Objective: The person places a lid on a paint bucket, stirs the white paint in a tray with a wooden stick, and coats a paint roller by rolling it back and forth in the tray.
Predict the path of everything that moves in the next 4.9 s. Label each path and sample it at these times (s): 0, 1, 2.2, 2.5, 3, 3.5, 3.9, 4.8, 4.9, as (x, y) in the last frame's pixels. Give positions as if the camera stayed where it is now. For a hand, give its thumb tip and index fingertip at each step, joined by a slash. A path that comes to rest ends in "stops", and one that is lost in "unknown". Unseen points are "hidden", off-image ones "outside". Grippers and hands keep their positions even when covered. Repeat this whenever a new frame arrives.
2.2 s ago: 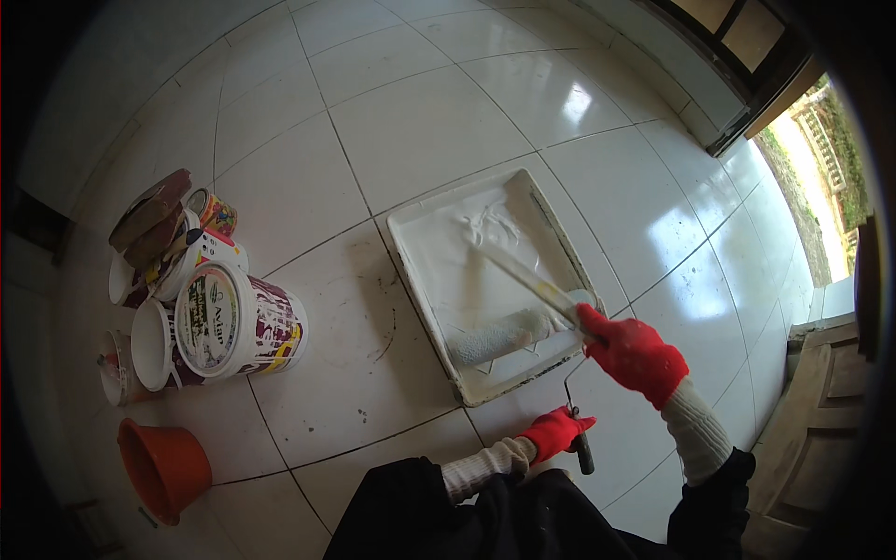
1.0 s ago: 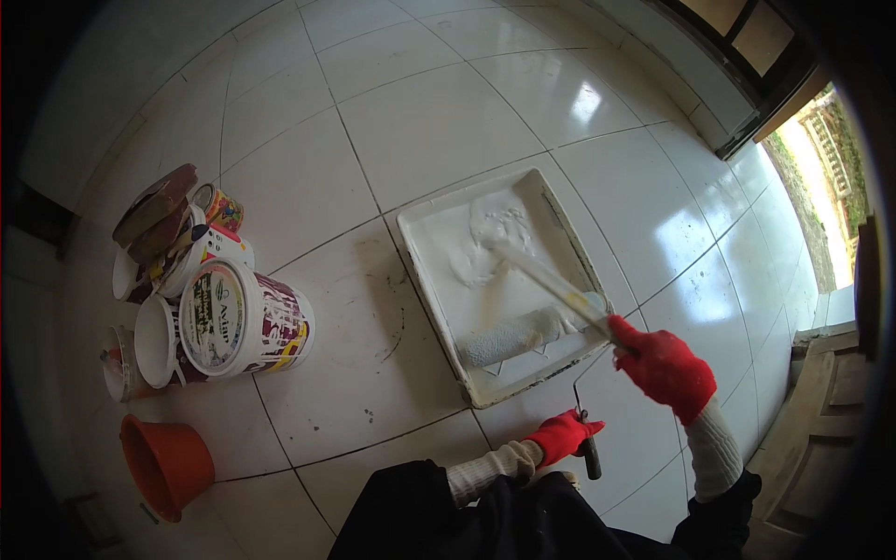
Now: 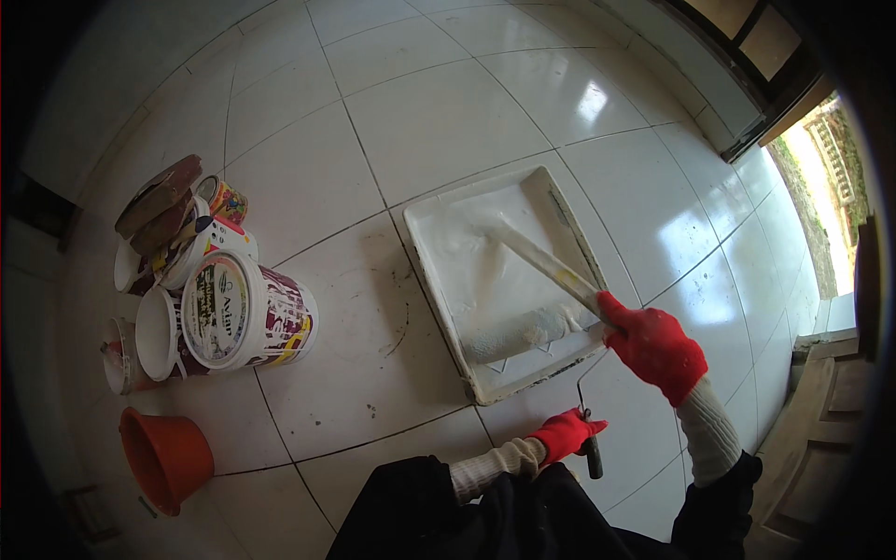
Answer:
wooden stirring stick: (554, 270) (561, 290) (568, 276) (556, 292) (554, 285) (535, 293) (575, 352) (519, 292) (523, 305)
paint roller: (531, 330) (528, 328) (523, 289) stops
left hand: (606, 418)/(591, 424) (603, 417)/(588, 422) (598, 386)/(592, 392) (596, 384)/(591, 391) (595, 387)/(593, 391) (596, 400)/(597, 393) (595, 388)/(593, 393) (599, 398)/(593, 395) (601, 396)/(594, 397)
right hand: (607, 339)/(599, 297) (626, 352)/(615, 311) (637, 368)/(636, 327) (617, 370)/(626, 344) (605, 373)/(602, 363) (585, 378)/(587, 373) (630, 448)/(634, 448) (586, 381)/(587, 351) (596, 394)/(595, 363)

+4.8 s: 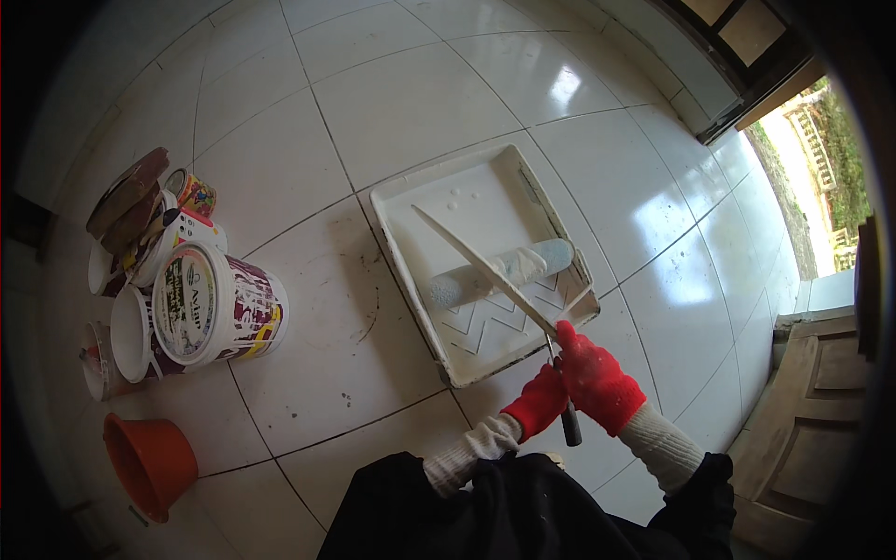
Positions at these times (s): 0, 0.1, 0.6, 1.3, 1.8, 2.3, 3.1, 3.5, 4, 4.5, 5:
wooden stirring stick: (489, 272) (494, 285) (580, 353) (469, 269) (499, 318) (542, 357) (524, 319) (606, 372) (166, 298) (119, 359) (119, 370)
paint roller: (498, 274) (498, 275) (497, 273) (503, 272) (501, 281) (500, 278) (498, 274) (513, 261) (518, 256) (529, 262) (510, 279)
left hand: (577, 377)/(571, 374) (579, 375)/(572, 377) (577, 363)/(572, 372) (581, 393)/(578, 366) (588, 379)/(588, 383) (583, 373)/(580, 377) (572, 363)/(571, 364) (584, 347)/(579, 355) (598, 361)/(584, 357) (603, 370)/(592, 368) (612, 409)/(609, 405)
right hand: (563, 360)/(562, 330) (574, 373)/(571, 342) (660, 437)/(658, 407) (541, 363)/(529, 317) (579, 410)/(563, 367) (624, 457)/(607, 416) (600, 381)/(582, 359) (687, 430)/(676, 430) (214, 397)/(226, 293) (90, 353)/(108, 362) (584, 363)/(592, 335)

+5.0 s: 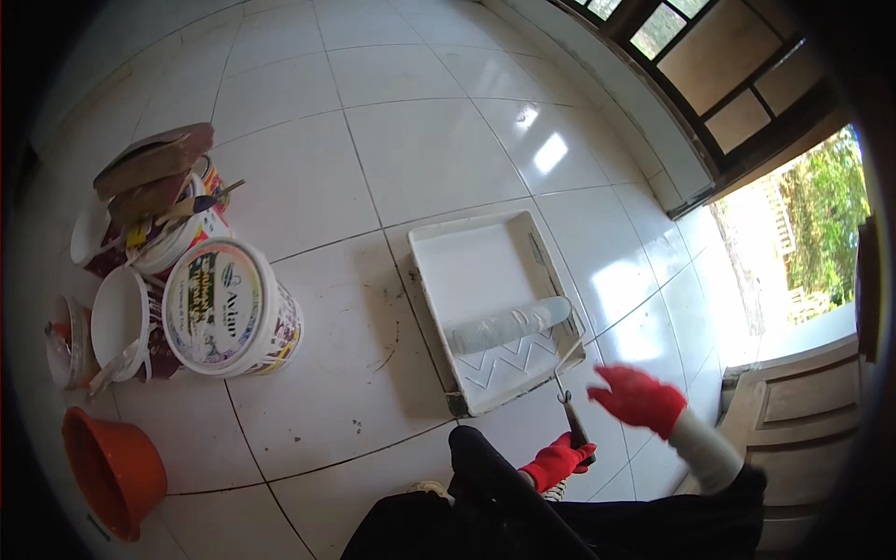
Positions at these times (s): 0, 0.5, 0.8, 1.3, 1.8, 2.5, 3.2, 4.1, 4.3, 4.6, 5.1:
paint roller: (508, 326) (497, 303) (496, 281) (486, 265) (482, 249) (484, 257) (497, 295) (523, 253) (537, 243) (554, 234) (542, 214)
left hand: (594, 439)/(588, 438) (556, 437)/(547, 443) (492, 411)/(487, 420) (475, 397)/(477, 408) stops
right hand: (586, 395)/(591, 374) (559, 425)/(558, 411) (549, 396)/(548, 371) (536, 371)/(534, 361) (525, 351)/(521, 339) (531, 365)/(531, 361) (553, 399)/(551, 383) (558, 369)/(555, 357) (569, 360)/(568, 340) (580, 352)/(580, 328) (560, 337)/(568, 309)

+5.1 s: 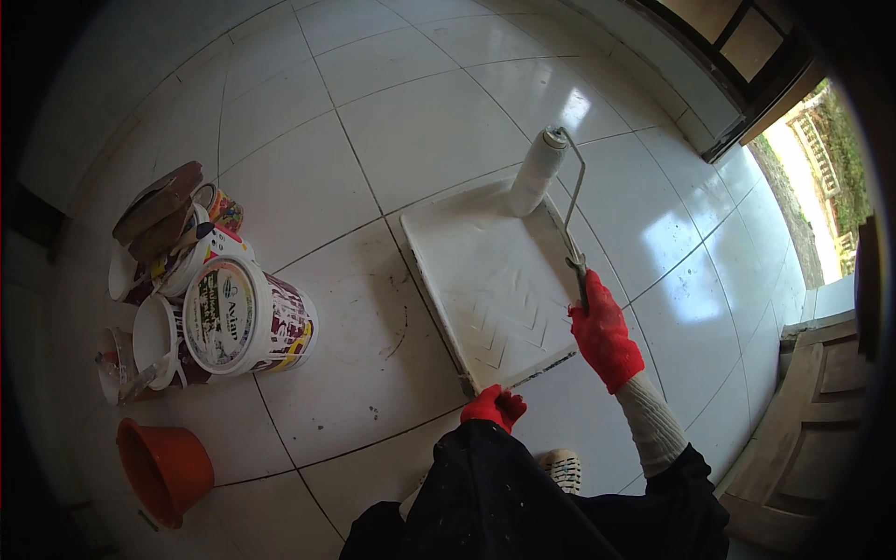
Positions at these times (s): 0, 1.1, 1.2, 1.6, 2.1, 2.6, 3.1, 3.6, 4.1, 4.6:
paint roller: (536, 174) (447, 198) (452, 202) (487, 206) (544, 189) (518, 176) (460, 192) (501, 201) (545, 186) (526, 173)
right hand: (576, 307)/(583, 274) (512, 346)/(516, 307) (516, 350)/(521, 311) (548, 354)/(554, 313) (591, 323)/(593, 288) (562, 312)/(566, 277) (523, 336)/(528, 297) (559, 345)/(561, 308) (590, 314)/(590, 283) (568, 302)/(568, 273)

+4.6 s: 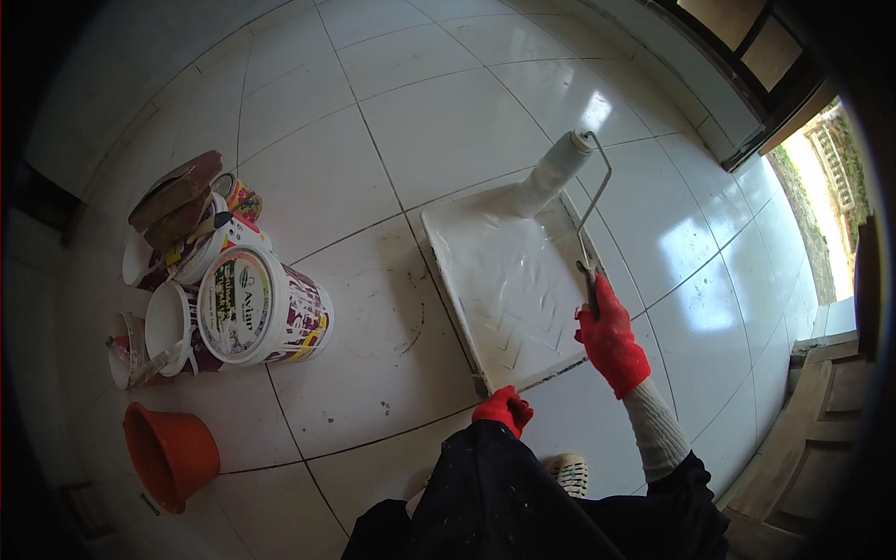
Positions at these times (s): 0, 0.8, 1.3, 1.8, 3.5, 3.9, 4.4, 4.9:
paint roller: (552, 175) (504, 198) (549, 208) (560, 185) (532, 212) (583, 197) (560, 207) (555, 297)
right hand: (587, 307)/(590, 278) (548, 336)/(548, 306) (590, 342)/(592, 310) (586, 313)/(589, 283) (579, 344)/(578, 320) (612, 322)/(615, 296) (601, 338)/(602, 312) (617, 418)/(605, 400)

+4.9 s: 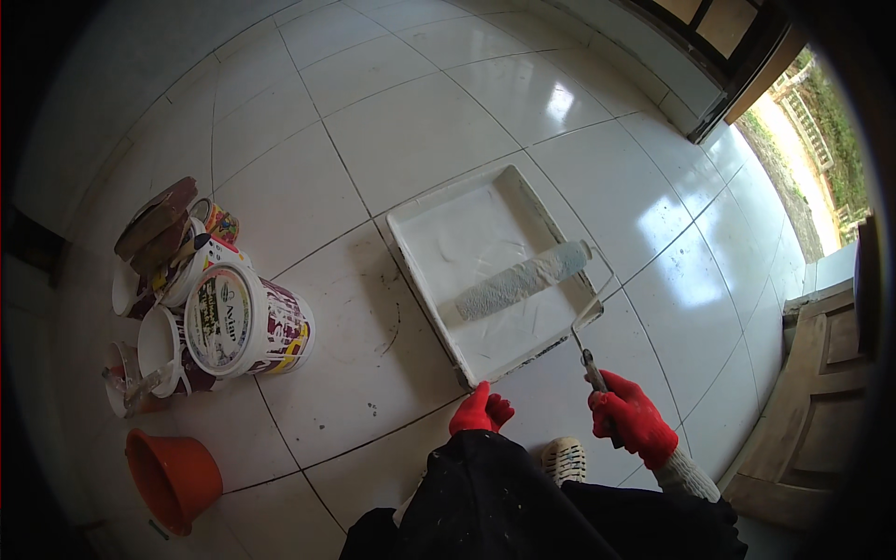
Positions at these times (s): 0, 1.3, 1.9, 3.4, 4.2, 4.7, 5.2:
paint roller: (522, 281) (472, 235) (469, 217) (472, 223) (464, 217) (487, 247) (522, 305)
left hand: (484, 379)/(488, 390) (482, 380)/(454, 364) (482, 384)/(455, 365) (480, 377)/(450, 361) (481, 382)/(452, 364) (479, 379)/(453, 364) (482, 388)/(459, 373)
right hand: (600, 393)/(588, 378) (542, 322)/(539, 334) (530, 302)/(522, 307) (566, 322)/(553, 289) (533, 315)/(527, 282) (554, 362)/(550, 321) (593, 427)/(589, 386)

